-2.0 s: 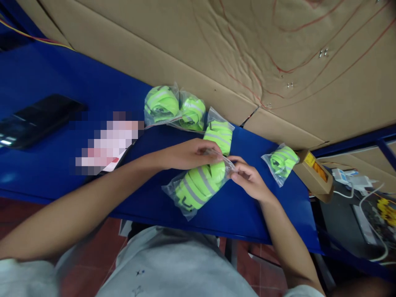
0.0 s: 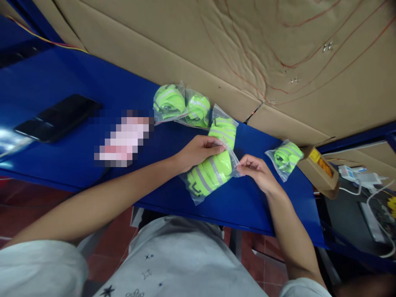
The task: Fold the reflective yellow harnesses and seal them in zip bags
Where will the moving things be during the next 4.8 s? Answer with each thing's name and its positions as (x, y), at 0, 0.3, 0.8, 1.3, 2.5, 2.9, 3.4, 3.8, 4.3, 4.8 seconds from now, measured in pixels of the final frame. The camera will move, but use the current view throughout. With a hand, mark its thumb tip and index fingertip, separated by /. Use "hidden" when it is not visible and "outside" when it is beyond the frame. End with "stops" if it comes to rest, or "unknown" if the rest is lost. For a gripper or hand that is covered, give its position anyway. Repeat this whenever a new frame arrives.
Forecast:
zip bag with folded yellow harness: (210, 172) (210, 173) (209, 177) (210, 178) (209, 182) stops
left hand: (227, 150)/(226, 150) (229, 149)/(227, 153) (227, 149)/(224, 155) (228, 152)/(225, 158) (226, 155)/(224, 157) (228, 160)/(226, 161) stops
right hand: (236, 166)/(238, 169) (233, 166)/(234, 167) (230, 164)/(232, 166) (229, 163)/(229, 165) (227, 165)/(228, 165) (227, 163)/(229, 167) (226, 164)/(228, 167) (240, 137)/(236, 151) (230, 113)/(239, 126) (237, 111)/(234, 120)

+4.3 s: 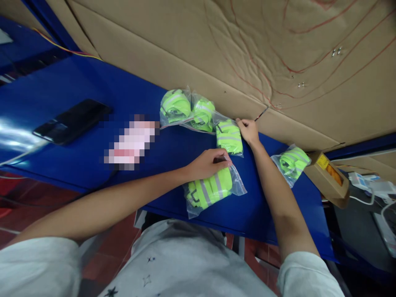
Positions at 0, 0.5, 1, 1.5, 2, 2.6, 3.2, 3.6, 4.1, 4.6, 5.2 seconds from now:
zip bag with folded yellow harness: (212, 186) (212, 186) (212, 186) (212, 186) (209, 180) (233, 176) (235, 164) (235, 157) (233, 165) (260, 147) (252, 141)
left hand: (234, 164)/(230, 166) (233, 164)/(230, 166) (234, 164)/(230, 166) (234, 164)/(231, 165) (228, 147)/(225, 157) (235, 179)/(240, 164) (234, 170)/(237, 153) (234, 161)/(233, 144) (230, 170)/(233, 159) (232, 164)/(225, 167) (213, 144)/(219, 140)
right hand: (235, 116)/(244, 130) (242, 115)/(239, 124) (242, 115)/(238, 123) (247, 143)/(239, 148) (232, 165)/(234, 173) (258, 159)/(254, 163) (265, 154)/(254, 152) (234, 170)/(233, 156) (242, 167)/(232, 163) (273, 149)/(256, 147) (258, 154)/(266, 143)

